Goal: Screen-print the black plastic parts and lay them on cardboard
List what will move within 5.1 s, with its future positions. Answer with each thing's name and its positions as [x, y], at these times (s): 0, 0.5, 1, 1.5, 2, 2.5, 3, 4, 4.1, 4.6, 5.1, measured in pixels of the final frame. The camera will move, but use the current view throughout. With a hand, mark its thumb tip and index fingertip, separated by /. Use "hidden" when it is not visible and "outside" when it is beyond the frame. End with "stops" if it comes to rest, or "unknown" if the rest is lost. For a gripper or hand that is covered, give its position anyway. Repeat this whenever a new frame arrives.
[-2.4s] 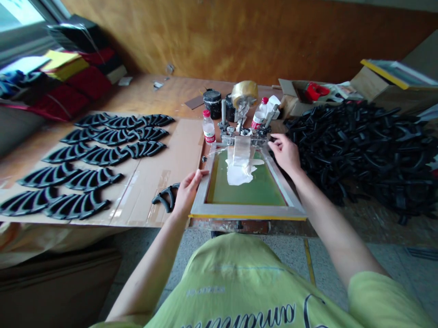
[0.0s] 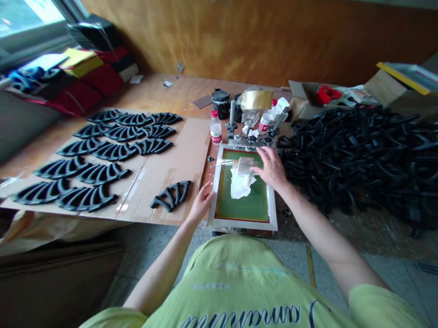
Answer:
yellow-edged screen-printing frame: [243, 188] [243, 187] [244, 187] [263, 153] [279, 134] stops
small ink squeegee: [245, 167] [247, 197] [247, 186] [253, 124] stops
fan-shaped bunch of black plastic parts: [176, 194] [176, 194] [176, 194] [176, 194] [176, 194] [176, 194] [176, 194] [162, 170] [157, 162] [146, 162] [149, 165]
curved black plastic part: hidden hidden hidden [249, 191] [226, 198] [156, 214] [154, 212] hidden hidden hidden hidden
left hand: [215, 191]/[212, 184] [215, 193]/[214, 187] [216, 192]/[214, 186] [200, 140]/[214, 140] [232, 195]/[237, 203] [166, 207]/[172, 214] [167, 209]/[158, 211] [175, 183]/[169, 175] [168, 177]/[164, 169] [154, 175]/[152, 167] [179, 141]/[182, 139]
right hand: [257, 165]/[258, 152] [251, 195]/[245, 197] [245, 190]/[240, 186] unknown

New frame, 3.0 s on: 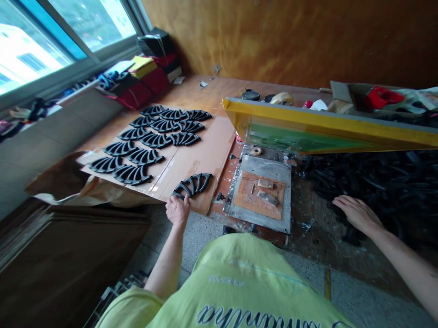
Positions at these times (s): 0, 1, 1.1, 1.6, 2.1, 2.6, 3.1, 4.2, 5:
yellow-edged screen-printing frame: [322, 130] [322, 130] [322, 130] [322, 130] [322, 130] [271, 185] hidden [287, 162] [294, 128]
small ink squeegee: [280, 125] [280, 125] [280, 125] [280, 125] [280, 125] [280, 125] [263, 177] [281, 137] [281, 137]
fan-shaped bunch of black plastic parts: [196, 184] [189, 160] [186, 153] [178, 152] stops
left hand: [188, 195]/[181, 196] [198, 174]/[194, 166] [192, 167]/[190, 159] [182, 164]/[181, 157] [207, 136]/[210, 134] [227, 159]/[234, 166] unknown
right hand: [345, 207]/[333, 204] [266, 191]/[257, 187] [266, 192]/[257, 187] [267, 192]/[257, 186] [249, 209]/[245, 196] [309, 173]/[305, 170] [264, 185]/[262, 184] [290, 176]/[294, 180] [323, 202]/[319, 193]

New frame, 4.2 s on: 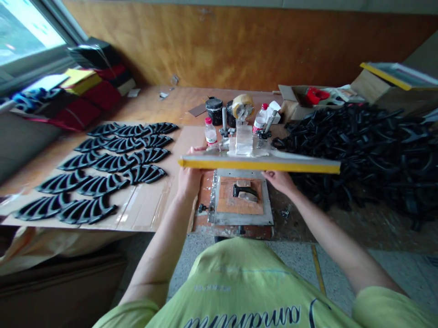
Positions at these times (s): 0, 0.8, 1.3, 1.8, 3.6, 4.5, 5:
yellow-edged screen-printing frame: [253, 161] [251, 131] [251, 131] [245, 190] [262, 133] stops
curved black plastic part: [245, 191] hidden hidden [185, 201] stops
curved black plastic part: hidden hidden [256, 186] hidden [244, 189] hidden hidden
curved black plastic part: hidden hidden hidden hidden hidden [287, 192] [241, 190]
right hand: [263, 171]/[267, 175] [294, 188]/[289, 181] [258, 186]/[261, 185] unknown

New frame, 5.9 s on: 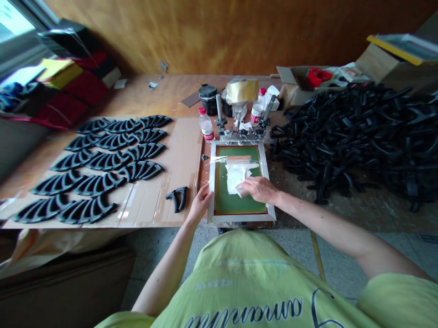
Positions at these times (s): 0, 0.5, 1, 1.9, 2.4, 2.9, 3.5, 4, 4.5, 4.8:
yellow-edged screen-printing frame: [240, 182] [242, 182] [253, 152] [260, 117] [260, 117] [260, 117] [253, 139] [241, 182] stops
small ink squeegee: [243, 190] [241, 179] [241, 123] [241, 123] [241, 123] [241, 123] [241, 123] [241, 123] [240, 158] [237, 164]
curved black plastic part: hidden hidden [245, 184] [194, 196] [167, 203] hidden hidden [168, 203] stops
curved black plastic part: hidden hidden hidden hidden hidden [287, 167] [240, 182] hidden hidden hidden
left hand: [214, 192]/[210, 185] [214, 192]/[210, 185] [188, 140]/[200, 143] unknown
right hand: [247, 187]/[244, 189] [238, 184]/[236, 181] [262, 163]/[266, 168] [296, 166]/[291, 165] [296, 170]/[292, 168] [284, 170]/[284, 163] [247, 185]/[238, 181] [247, 156]/[245, 143] [240, 163]/[237, 148] [240, 173]/[239, 173]

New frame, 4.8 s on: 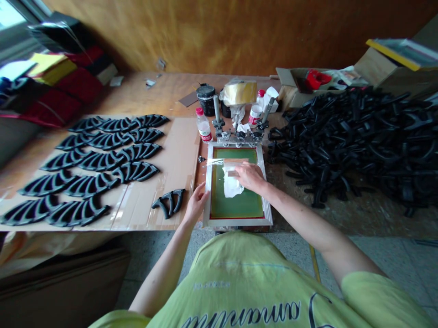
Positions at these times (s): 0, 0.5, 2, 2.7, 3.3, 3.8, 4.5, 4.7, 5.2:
yellow-edged screen-printing frame: [237, 184] [237, 185] [262, 124] [262, 124] [262, 124] [241, 186] [235, 185] [236, 185] [238, 187]
small ink squeegee: [233, 170] [235, 189] hidden hidden hidden [239, 148] [238, 198] [239, 187] [236, 161]
curved black plastic part: hidden hidden [218, 194] [154, 210] stops
curved black plastic part: hidden hidden hidden [298, 167] [239, 184] hidden hidden hidden hidden
left hand: [210, 192]/[206, 184] [210, 191]/[207, 185] [220, 193]/[227, 197] [161, 211]/[160, 211] [177, 145]/[181, 142] [192, 178]/[201, 179] [208, 196]/[206, 189] [208, 195]/[206, 189] [204, 190]/[203, 184]
right hand: [237, 176]/[236, 176] [241, 189]/[237, 190] [230, 197]/[232, 197] [294, 169]/[295, 158] [243, 184]/[246, 184] [271, 168]/[270, 168] [243, 195]/[240, 198] [242, 190]/[239, 192] [237, 163]/[235, 148]

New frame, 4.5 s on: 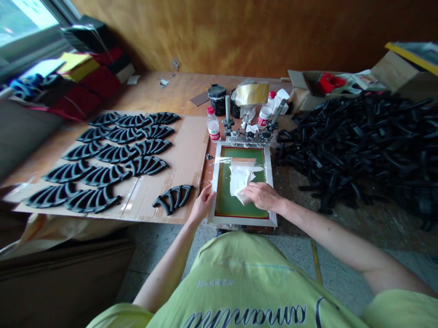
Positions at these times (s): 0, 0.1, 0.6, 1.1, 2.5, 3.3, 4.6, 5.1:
yellow-edged screen-printing frame: [242, 184] [242, 184] [245, 186] [261, 124] [271, 124] [271, 124] [271, 124] [243, 185]
small ink squeegee: [244, 196] [246, 186] [244, 160] hidden hidden hidden hidden [244, 162]
curved black plastic part: [186, 194] [186, 194] [186, 194] [186, 194] [186, 194] [180, 194] [152, 186] [152, 186]
curved black plastic part: [170, 199] [170, 199] [170, 199] [170, 199] [170, 199] [160, 193] hidden hidden
curved black plastic part: [162, 204] [162, 204] [162, 204] [162, 204] [162, 204] [142, 194] hidden hidden
curved black plastic part: hidden hidden hidden [245, 184] [156, 207] [149, 197] hidden hidden
curved black plastic part: hidden hidden hidden hidden [304, 183] [297, 190] [244, 184] hidden
left hand: [214, 193]/[212, 186] [214, 192]/[212, 186] [211, 187]/[210, 181] [191, 128]/[209, 132] [162, 205]/[155, 210] [180, 204]/[174, 196] [182, 131]/[199, 125] [214, 189]/[210, 180]
right hand: [249, 194]/[245, 197] [248, 190]/[245, 191] [245, 162]/[244, 147] [250, 185]/[254, 184] [303, 182]/[307, 181] [295, 187]/[295, 183] [250, 187]/[241, 185] [254, 161]/[256, 146]

